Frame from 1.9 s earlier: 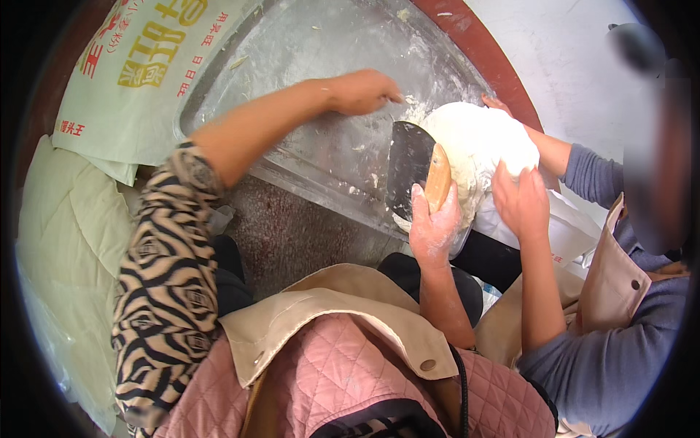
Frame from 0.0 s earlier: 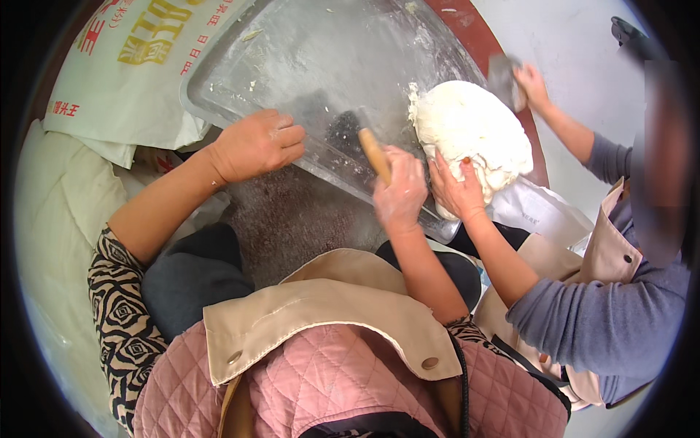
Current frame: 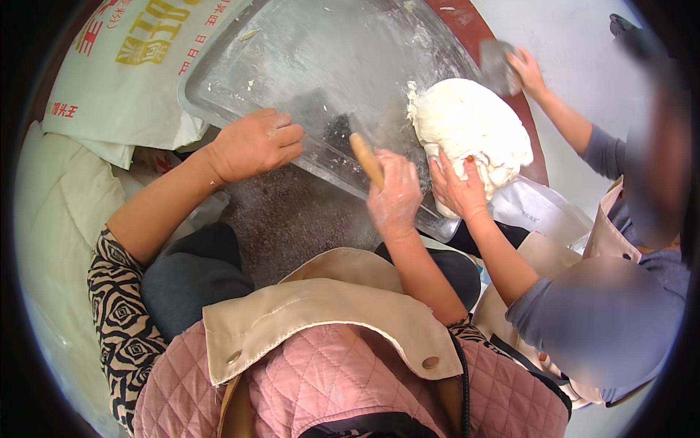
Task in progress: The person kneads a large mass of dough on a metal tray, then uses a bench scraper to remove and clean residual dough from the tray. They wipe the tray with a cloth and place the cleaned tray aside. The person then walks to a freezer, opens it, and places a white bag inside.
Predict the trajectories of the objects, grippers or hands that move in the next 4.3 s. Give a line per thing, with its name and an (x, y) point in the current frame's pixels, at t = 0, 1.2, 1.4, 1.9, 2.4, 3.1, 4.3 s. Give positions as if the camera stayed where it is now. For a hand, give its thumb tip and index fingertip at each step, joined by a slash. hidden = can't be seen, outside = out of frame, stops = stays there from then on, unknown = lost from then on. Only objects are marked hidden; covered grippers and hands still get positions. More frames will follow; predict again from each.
bench scraper with wooden handle: (353, 146) (358, 134) (360, 133) (362, 132) (363, 134) (359, 152) (466, 87)
left hand: (283, 155)/(278, 152) (287, 157)/(280, 152) (287, 157)/(280, 153) (283, 157)/(278, 152) (281, 155)/(277, 151) (278, 154)/(273, 151) (209, 61)/(209, 38)
right hand: (388, 170)/(386, 156) (372, 162)/(376, 144) (373, 162)/(377, 143) (374, 159)/(373, 132) (388, 156)/(386, 135) (393, 176)/(388, 158) (468, 98)/(477, 90)

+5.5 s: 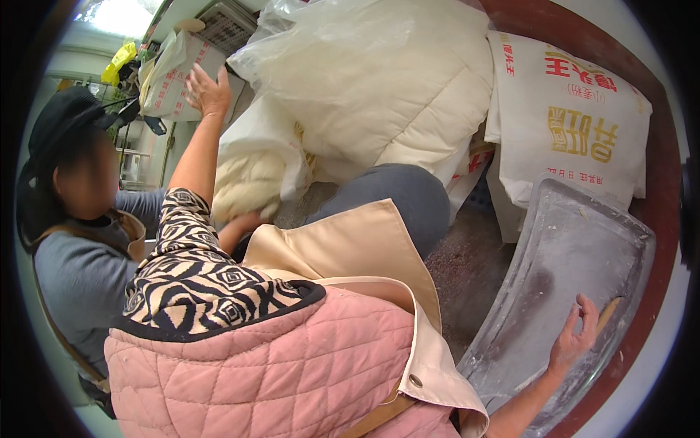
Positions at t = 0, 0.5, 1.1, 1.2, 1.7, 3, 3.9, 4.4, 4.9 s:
large metal tray: (563, 301) (563, 301) (563, 301) (563, 301) (563, 301) (549, 299) stops
bench scraper with wooden handle: (599, 318) (599, 318) (599, 318) (599, 318) (599, 318) (599, 318) (603, 303) (592, 302) (618, 303)
white bag with gold print: (260, 153) (260, 153) (273, 138) (277, 141) (244, 156) (256, 132) stops
left hand: (229, 69)/(196, 68) (270, 107)/(262, 103) (317, 169)/(310, 170) (319, 173)/(308, 176) (237, 157)/(230, 161) (557, 201)/(565, 203) (550, 224)/(555, 219) (544, 175)/(545, 165) (547, 171)/(544, 167)
right hand: (578, 308)/(581, 297) (566, 316)/(567, 307) (549, 338)/(551, 329) (547, 336)/(549, 327) (549, 323)/(550, 315) (542, 349)/(549, 347) (585, 332)/(604, 316) (587, 329)/(603, 311) (617, 321)/(620, 315)

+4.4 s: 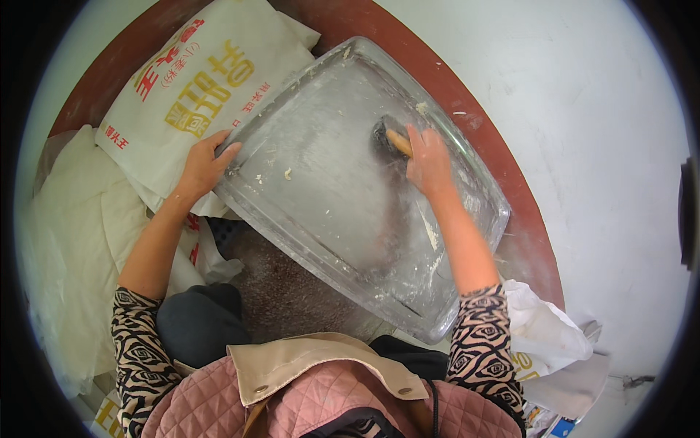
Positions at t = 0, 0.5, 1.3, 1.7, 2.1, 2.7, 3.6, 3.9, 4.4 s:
bench scraper with wooden handle: (392, 140) (414, 108) (446, 107) (399, 95) (369, 58) (299, 100) (325, 106) (337, 85) (335, 103)
left hand: (236, 145)/(231, 136) (235, 139)/(233, 137) (238, 140)/(237, 137) (239, 139)/(242, 135) (240, 141)/(239, 137) (242, 140)/(241, 133) (237, 130)/(240, 131) stops
right hand: (417, 154)/(408, 131) (431, 115)/(428, 110) (442, 119)/(449, 109) (405, 101)/(406, 95) (377, 69)/(377, 65) (317, 97)/(307, 96) (342, 103)/(338, 100) (348, 90)/(350, 87) (353, 104)/(352, 104)

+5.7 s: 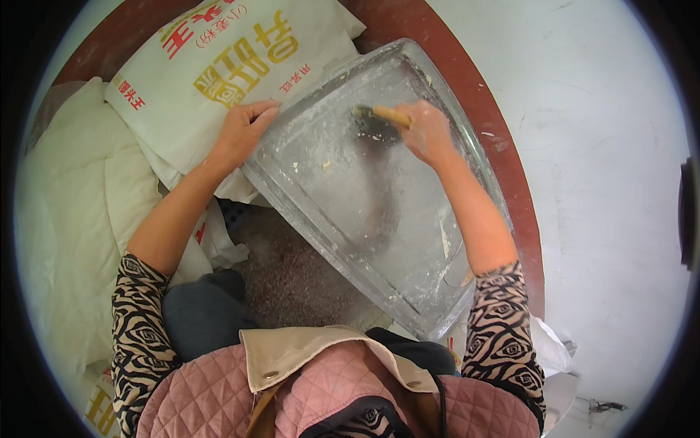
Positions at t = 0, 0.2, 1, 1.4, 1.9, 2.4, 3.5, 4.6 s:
bench scraper with wooden handle: (380, 118) (444, 92) (364, 182) (452, 190) (497, 193) (484, 184) (503, 226) (482, 195)
left hand: (275, 110)/(277, 108) (274, 111)/(276, 109) (264, 102)/(272, 107) (243, 96)/(245, 102) (265, 117)/(269, 103) (260, 114)/(263, 103) (252, 111)/(254, 102) (247, 111)/(250, 104)
right hand: (404, 118)/(389, 108) (443, 100)/(443, 92) (390, 188)/(382, 182) (449, 198)/(462, 190) (495, 198)/(504, 195) (486, 190)/(490, 185) (501, 226)/(509, 225) (481, 203)/(487, 193)

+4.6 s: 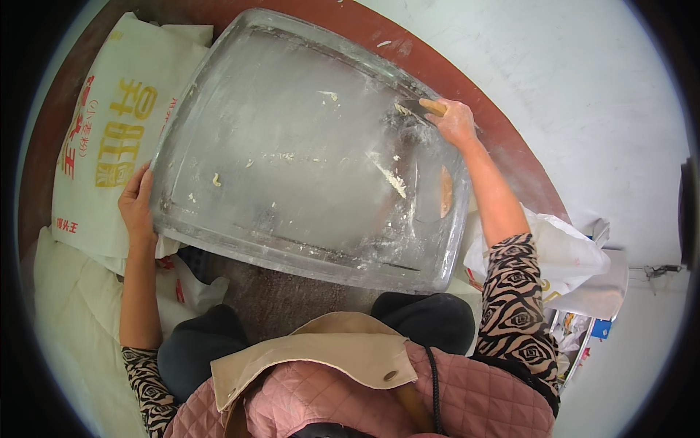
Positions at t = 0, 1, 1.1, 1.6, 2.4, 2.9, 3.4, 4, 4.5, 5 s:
large metal tray: (306, 148) (304, 161) (302, 157) (309, 158) (311, 156) (315, 154) (315, 150) (310, 154) (306, 155) (316, 160)
bench scraper with wooden handle: (428, 109) (365, 90) (385, 73) (345, 97) (259, 97) (206, 138) (258, 156) (216, 100) (294, 103) (403, 154)
left hand: (147, 173)/(149, 163) (153, 162)/(157, 155) (151, 161)/(158, 156) (152, 164)/(161, 159) (146, 169)/(156, 171) (144, 167)/(155, 175) (144, 168)/(159, 169) (141, 168)/(156, 170) (141, 164)/(150, 162) (267, 121)/(253, 96)
right hand: (430, 117)/(433, 104) (352, 101)/(364, 87) (376, 72)/(386, 62) (343, 100)/(344, 75) (269, 98)/(274, 89) (224, 131)/(215, 136) (268, 136)/(253, 136) (229, 92)/(218, 91) (300, 108)/(289, 96) (403, 149)/(416, 132)

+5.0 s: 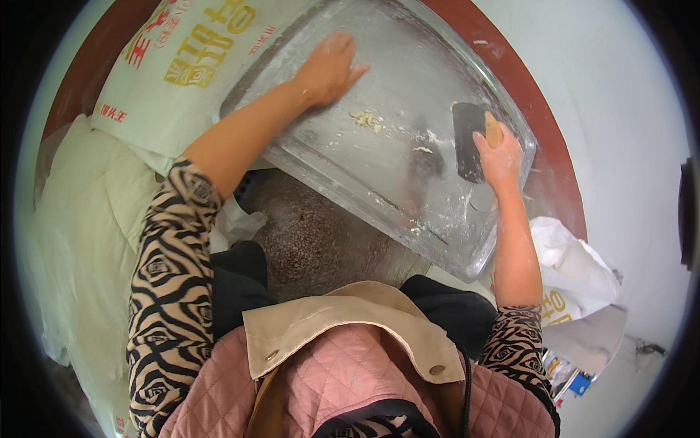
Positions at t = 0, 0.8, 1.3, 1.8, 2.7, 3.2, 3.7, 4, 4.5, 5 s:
bench scraper with wooden handle: (475, 140) (535, 204) (516, 197) (480, 187) (514, 133) (500, 133) (499, 140) (466, 123) (467, 108) (522, 162)
bench scraper with wooden handle: hidden (480, 180) (470, 162) (453, 90) (450, 76) (422, 57) (365, 29) stops
left hand: (361, 71)/(352, 46) (478, 187)/(496, 191) (453, 164)/(466, 161) (449, 75)/(452, 64) (441, 60)/(438, 88) (400, 42)/(408, 54) (342, 49)/(340, 65) (349, 214)/(334, 226) (325, 196)/(328, 205) (318, 164)/(330, 188)
right hand: (477, 135)/(490, 125) (546, 206)/(549, 204) (524, 194)/(528, 192) (492, 177)/(500, 172) (526, 134)/(527, 124) (514, 137)/(516, 121) (507, 129)/(517, 130) (474, 112)/(487, 105) (468, 97)/(479, 86) (526, 153)/(536, 152)

